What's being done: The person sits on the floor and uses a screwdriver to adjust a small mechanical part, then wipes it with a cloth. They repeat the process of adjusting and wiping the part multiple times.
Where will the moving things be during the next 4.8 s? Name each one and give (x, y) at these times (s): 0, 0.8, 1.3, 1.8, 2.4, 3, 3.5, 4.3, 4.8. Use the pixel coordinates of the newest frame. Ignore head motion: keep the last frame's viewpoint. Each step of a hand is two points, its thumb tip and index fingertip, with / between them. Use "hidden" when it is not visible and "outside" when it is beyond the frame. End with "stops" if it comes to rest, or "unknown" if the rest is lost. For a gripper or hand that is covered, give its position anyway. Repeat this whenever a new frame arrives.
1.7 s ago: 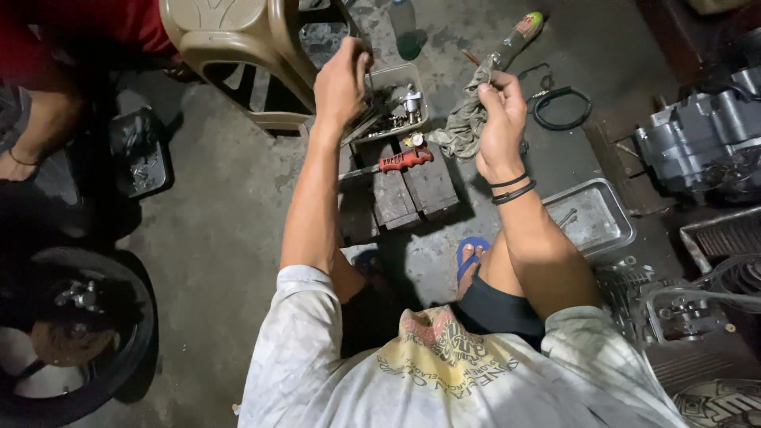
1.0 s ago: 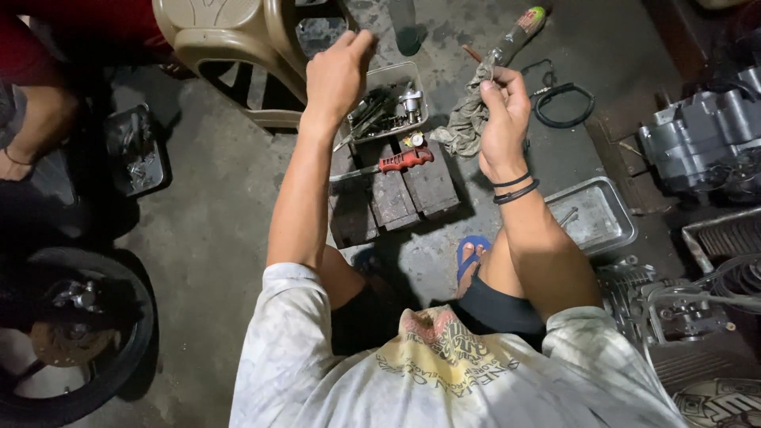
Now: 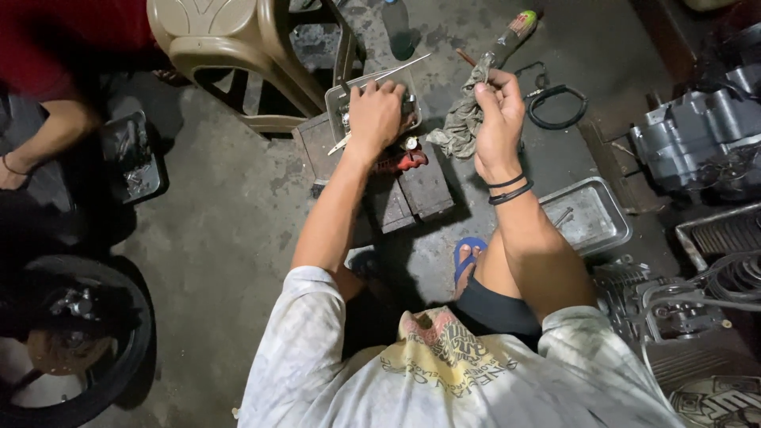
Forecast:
small silver flanged metal part: (408, 105) (376, 140) (368, 148) (358, 156) (359, 166) (359, 163) (359, 162) (344, 155) (333, 151)
dirty gray cloth: (461, 121) (409, 158) (396, 172) (393, 180) (396, 182) (394, 181) (383, 177) (383, 172) (413, 169)
left hand: (416, 115)/(398, 92) (386, 151)/(361, 119) (388, 154)/(370, 123) (392, 156)/(369, 128) (377, 157)/(356, 135) (382, 161)/(372, 143) (378, 160)/(369, 142) (367, 154)/(346, 131) (362, 155)/(315, 126)
right hand: (482, 87)/(484, 75) (422, 120)/(415, 114) (389, 136)/(397, 124) (397, 135)/(397, 130) (379, 149)/(385, 141) (379, 149)/(373, 145) (383, 153)/(371, 145) (387, 161)/(366, 143) (415, 122)/(402, 113)

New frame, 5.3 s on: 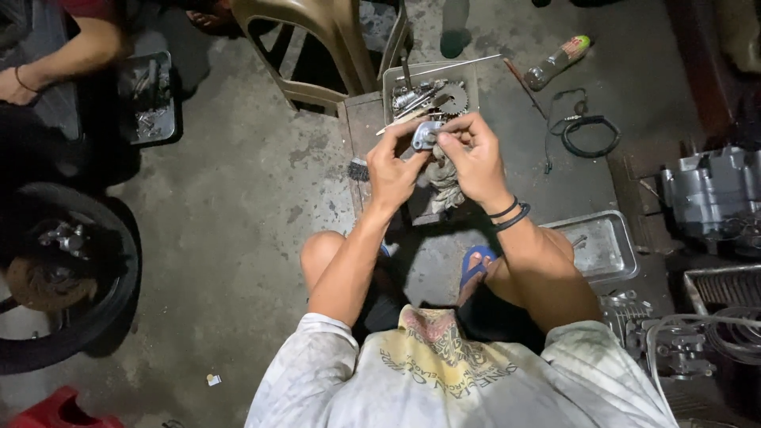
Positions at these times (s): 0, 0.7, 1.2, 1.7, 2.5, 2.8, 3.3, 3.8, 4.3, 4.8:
small silver flanged metal part: (427, 136) (424, 147) (393, 158) (417, 203) (402, 180) (367, 167) (371, 183) (381, 190) (381, 187) (397, 182)
dirty gray cloth: (444, 180) (441, 188) (429, 192) (441, 234) (425, 245) (431, 191) (388, 225) (403, 229) (401, 222) (416, 211)
left hand: (430, 144)/(417, 120) (426, 158)/(414, 136) (388, 163)/(388, 158) (423, 209)/(420, 189) (394, 187)/(399, 176) (348, 171)/(366, 164) (381, 202)/(357, 151) (395, 208)/(378, 179) (391, 204)/(374, 175) (413, 213)/(383, 170)
right hand: (442, 133)/(442, 124) (448, 136)/(437, 144) (436, 153)/(435, 144) (428, 206)/(423, 194) (429, 195)/(405, 174) (434, 152)/(432, 146) (403, 180)/(403, 173) (393, 184)/(396, 182) (393, 178)/(397, 172) (407, 163)/(407, 163)

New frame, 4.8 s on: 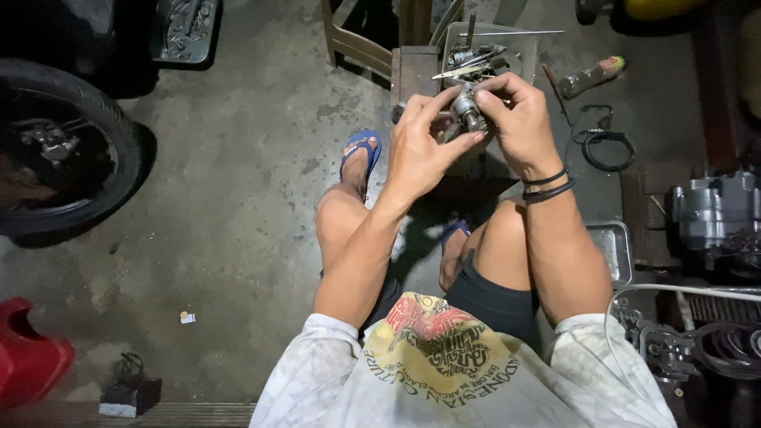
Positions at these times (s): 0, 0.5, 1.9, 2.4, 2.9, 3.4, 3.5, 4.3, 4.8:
small silver flanged metal part: (467, 107) (453, 103) (447, 117) (447, 117) (444, 112) (442, 100) (442, 97) (459, 117) (452, 105)
dirty gray cloth: (473, 145) (461, 159) (460, 160) (460, 160) (465, 170) (466, 169) stops
left hand: (480, 136)/(460, 88) (468, 120)/(447, 86) (449, 102)/(446, 92) (442, 95)/(442, 91) (435, 95)/(438, 94) (428, 89)/(431, 89) (424, 90)/(429, 92) (449, 103)/(453, 113) (450, 108)/(444, 102)
right hand: (479, 92)/(477, 94) (476, 100)/(464, 87) (440, 136)/(448, 97) (438, 131)/(452, 99) (444, 121)/(457, 109) (453, 113)/(462, 118) (467, 99)/(473, 102) (472, 98)/(467, 91) (454, 116)/(463, 85)

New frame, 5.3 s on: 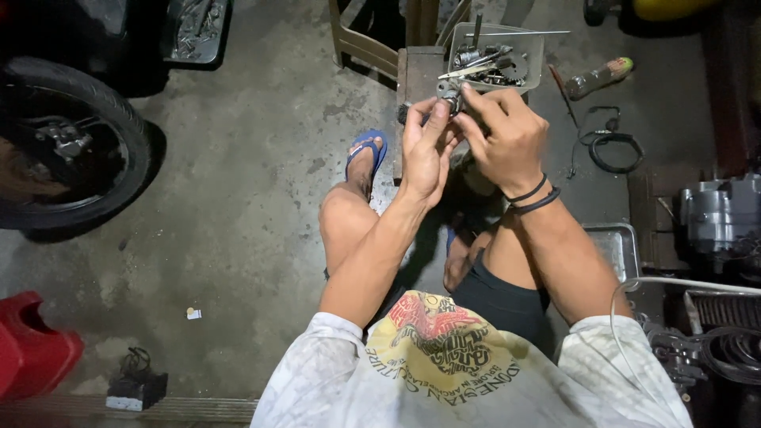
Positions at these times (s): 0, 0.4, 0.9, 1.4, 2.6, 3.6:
small silver flanged metal part: (452, 102) (465, 103) (462, 97) (443, 100) (431, 97) (423, 114)
dirty gray cloth: (473, 170) (482, 160) (471, 164) (455, 162) (465, 159) (447, 168)
left hand: (437, 109)/(436, 104) (451, 111)/(454, 102) (467, 116)/(452, 90) (456, 106)/(437, 87) (427, 97)/(434, 91) (403, 100)/(439, 108)
right hand: (460, 107)/(462, 87) (520, 79)/(518, 69) (485, 96)/(480, 91) (457, 115)/(460, 96) (483, 105)/(484, 102) (434, 130)/(439, 129)

